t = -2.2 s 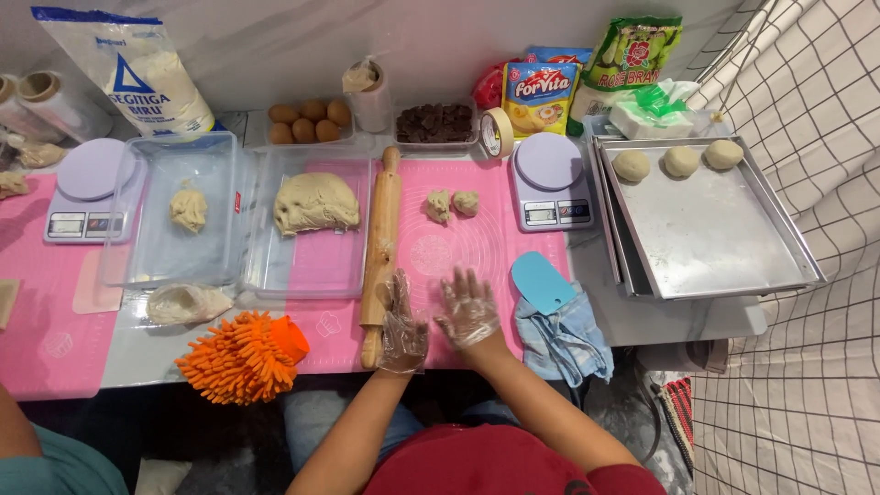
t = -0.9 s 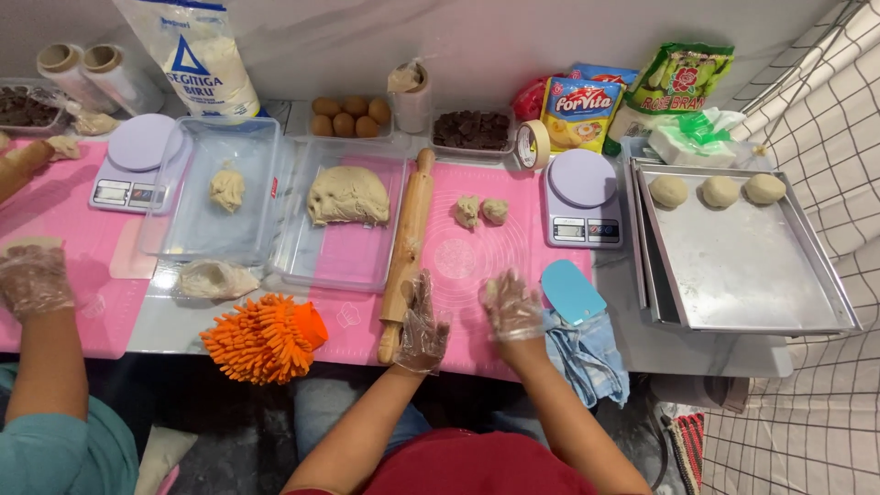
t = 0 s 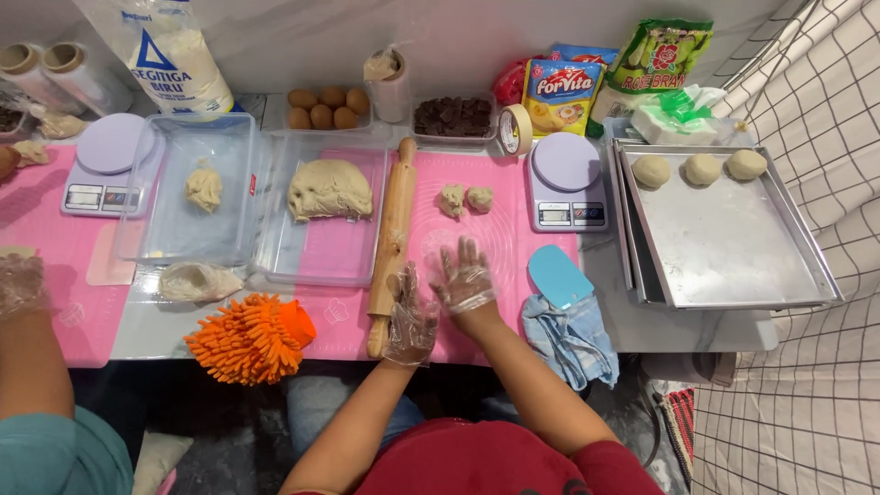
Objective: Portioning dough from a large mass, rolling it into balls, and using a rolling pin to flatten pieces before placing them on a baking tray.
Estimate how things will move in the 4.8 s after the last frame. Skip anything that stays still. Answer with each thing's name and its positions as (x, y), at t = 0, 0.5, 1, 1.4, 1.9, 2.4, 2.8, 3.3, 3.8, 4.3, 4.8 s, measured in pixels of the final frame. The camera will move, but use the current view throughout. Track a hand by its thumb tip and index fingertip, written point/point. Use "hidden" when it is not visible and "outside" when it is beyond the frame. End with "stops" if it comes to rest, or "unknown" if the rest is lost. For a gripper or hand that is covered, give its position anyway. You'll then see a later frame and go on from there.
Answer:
small dough ball: hidden hidden (481, 273) hidden hidden hidden (471, 277) (460, 295) hidden hidden hidden
left hand: (433, 286)/(432, 265) (432, 288)/(430, 266) (432, 289)/(429, 266) (430, 290)/(428, 267) (429, 288)/(425, 265) (421, 288)/(432, 298) (426, 299)/(420, 286) (420, 285)/(409, 272) (401, 275)/(418, 257) (444, 309)/(415, 263) (431, 312)/(421, 288)
right hand: (433, 287)/(447, 249) (449, 272)/(462, 239) (469, 284)/(484, 248) (453, 311)/(465, 276) (428, 315)/(428, 277) (422, 290)/(421, 258) (463, 296)/(473, 264) (485, 293)/(482, 271) (428, 317)/(420, 298) (431, 303)/(432, 277) (448, 331)/(450, 292)

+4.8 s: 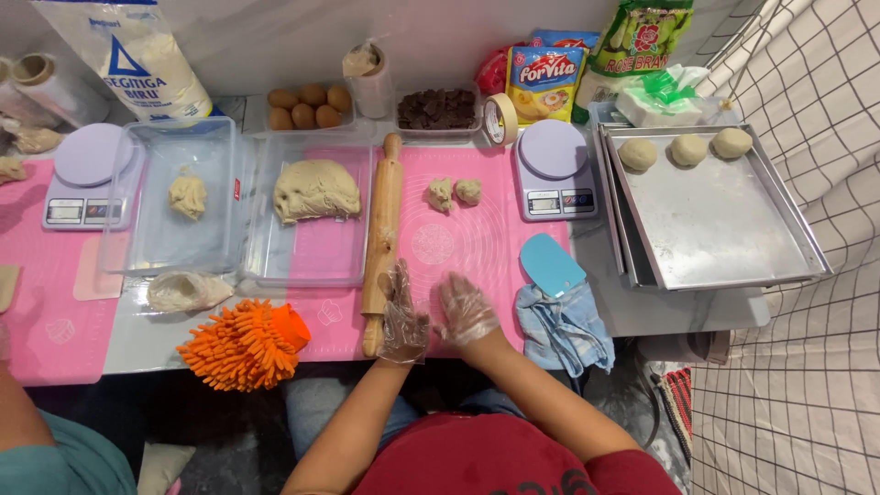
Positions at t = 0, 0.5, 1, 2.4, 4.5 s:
left hand: (421, 307)/(408, 283) (386, 272)/(394, 261) (429, 301)/(401, 256) (431, 312)/(403, 264) (407, 291)/(411, 268)
right hand: (439, 325)/(439, 286) (444, 278)/(449, 258) (427, 302)/(419, 277) (456, 282)/(467, 246) (508, 284)/(489, 260)

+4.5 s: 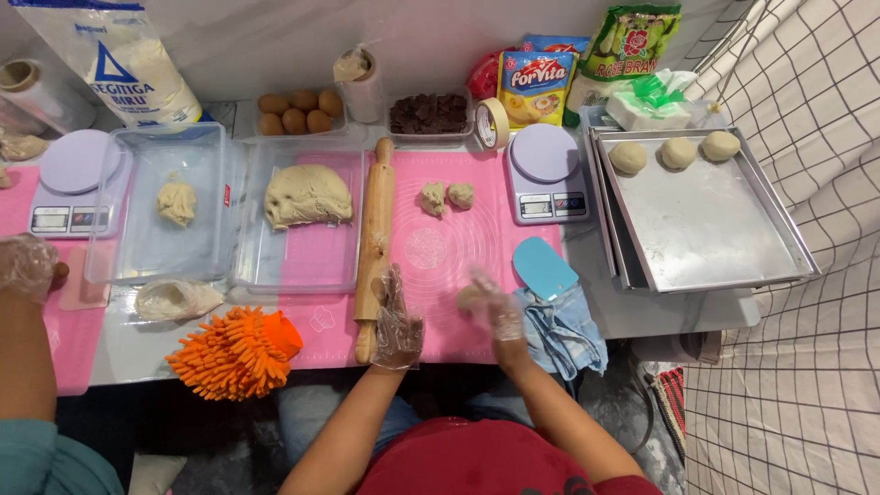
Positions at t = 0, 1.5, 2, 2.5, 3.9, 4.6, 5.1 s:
small dough ball: (469, 298) hidden (429, 297) (429, 297) (429, 297) (429, 297) hidden
left hand: (402, 294)/(405, 271) (408, 336)/(403, 294) (472, 342)/(460, 323) (482, 356)/(468, 347) (495, 370)/(475, 367) (499, 393)/(503, 380) (412, 319)/(409, 277)
right hand: (502, 286)/(483, 263) (436, 275)/(436, 246) (495, 316)/(505, 261) (465, 271)/(485, 230) (478, 270)/(526, 230) (450, 276)/(455, 241) (429, 320)/(418, 304)

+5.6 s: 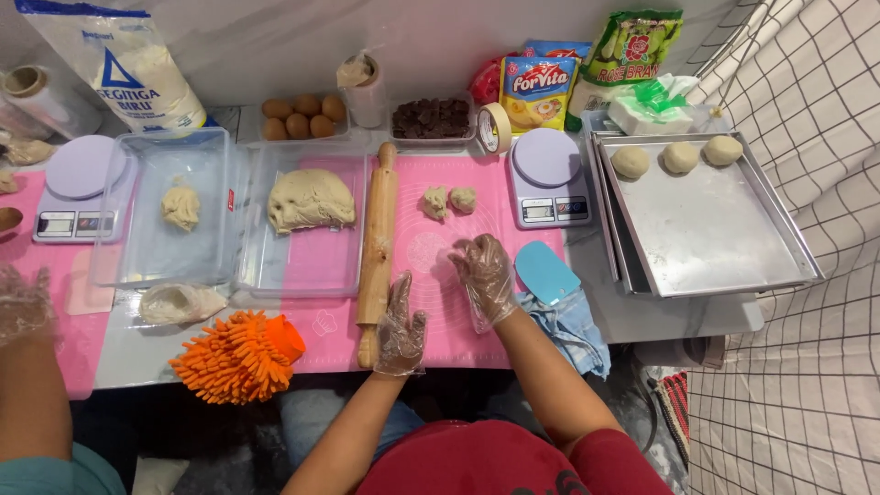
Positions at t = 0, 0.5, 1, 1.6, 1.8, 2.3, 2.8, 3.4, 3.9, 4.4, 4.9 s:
left hand: (425, 314)/(412, 278) (426, 313)/(412, 277) (425, 316)/(410, 276) (426, 316)/(409, 275) (426, 313)/(407, 276) (423, 317)/(404, 274) (423, 317)/(407, 276) (424, 316)/(405, 272) (437, 318)/(415, 287) (392, 328)/(360, 315) (434, 343)/(382, 309)
right hand: (453, 249)/(458, 227) (449, 250)/(462, 224) (452, 255)/(463, 225) (448, 249)/(455, 224) (421, 280)/(423, 253) (456, 258)/(435, 232) (451, 265)/(458, 239) (442, 255)/(446, 234) (421, 259)/(423, 233) (512, 284)/(507, 273) (473, 322)/(468, 298)

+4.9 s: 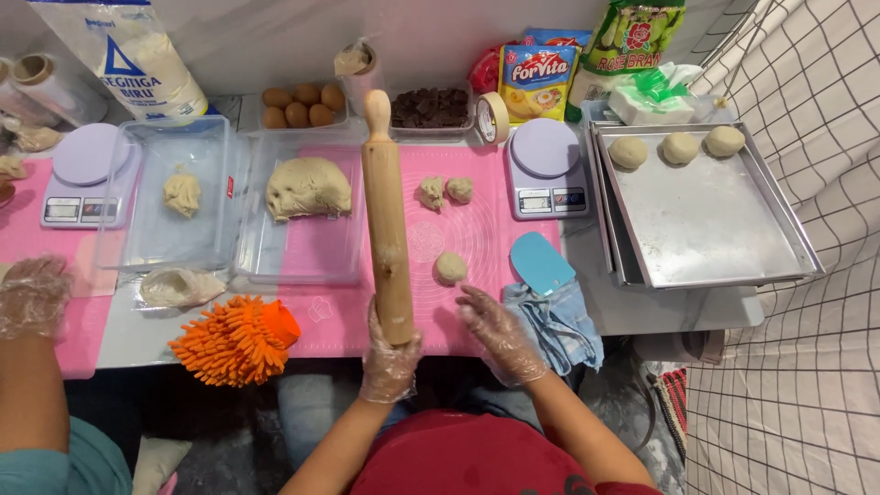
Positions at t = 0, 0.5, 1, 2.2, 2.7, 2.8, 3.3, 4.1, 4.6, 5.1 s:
wooden rolling pin: (389, 237) (429, 251) (381, 246) (305, 255) (294, 254) (288, 251) (298, 251) (288, 240) (283, 238) (292, 238)
blue plastic dough scraper: (542, 263) (542, 263) (531, 251) (309, 266) (295, 307) (289, 304) (302, 248) (289, 278) (299, 264) (286, 290)
left hand: (427, 331)/(376, 296) (459, 365)/(428, 310) (422, 355)/(386, 318) (327, 345)/(303, 306) (332, 346)/(304, 310) (331, 346)/(299, 308) (337, 347)/(279, 300) (319, 338)/(285, 307) (313, 338)/(272, 305) (310, 341)/(279, 309)
right hand: (462, 310)/(460, 287) (455, 312)/(457, 283) (515, 274)/(550, 231) (341, 291)/(317, 281) (309, 336)/(291, 312) (308, 330)/(284, 314) (312, 280)/(287, 266) (302, 298)/(272, 290) (310, 291)/(283, 280) (293, 306)/(262, 294)

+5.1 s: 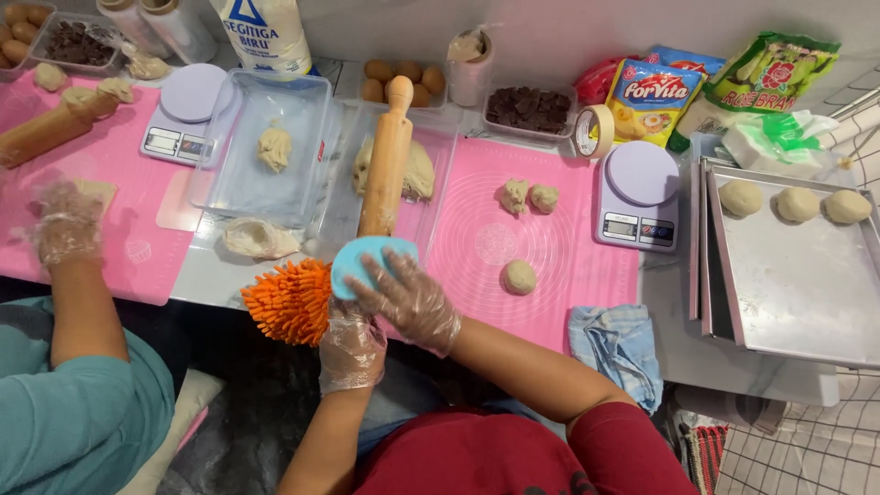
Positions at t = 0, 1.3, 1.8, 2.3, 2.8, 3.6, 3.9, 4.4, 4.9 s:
wooden rolling pin: (378, 213) (371, 208) (399, 221) (505, 276) (493, 287) (501, 280) (504, 287) (502, 292) (509, 300)
blue plastic dough scraper: (371, 265) (446, 228) (454, 232) stops
left hand: (373, 317)/(353, 280) (361, 314)/(326, 268) (403, 357)/(375, 285) (467, 377)/(455, 299) (463, 348)/(447, 295) (456, 319)/(445, 280) (449, 326)/(458, 293) (436, 327)/(444, 295) (462, 325)/(457, 292)
right hand: (370, 281)/(349, 265) (454, 240)/(462, 199) (447, 243)/(467, 205) (597, 250)/(608, 213) (531, 254)/(539, 242) (531, 259)/(533, 243) (542, 281)/(542, 250) (546, 288)/(550, 264) (556, 285)/(558, 269)

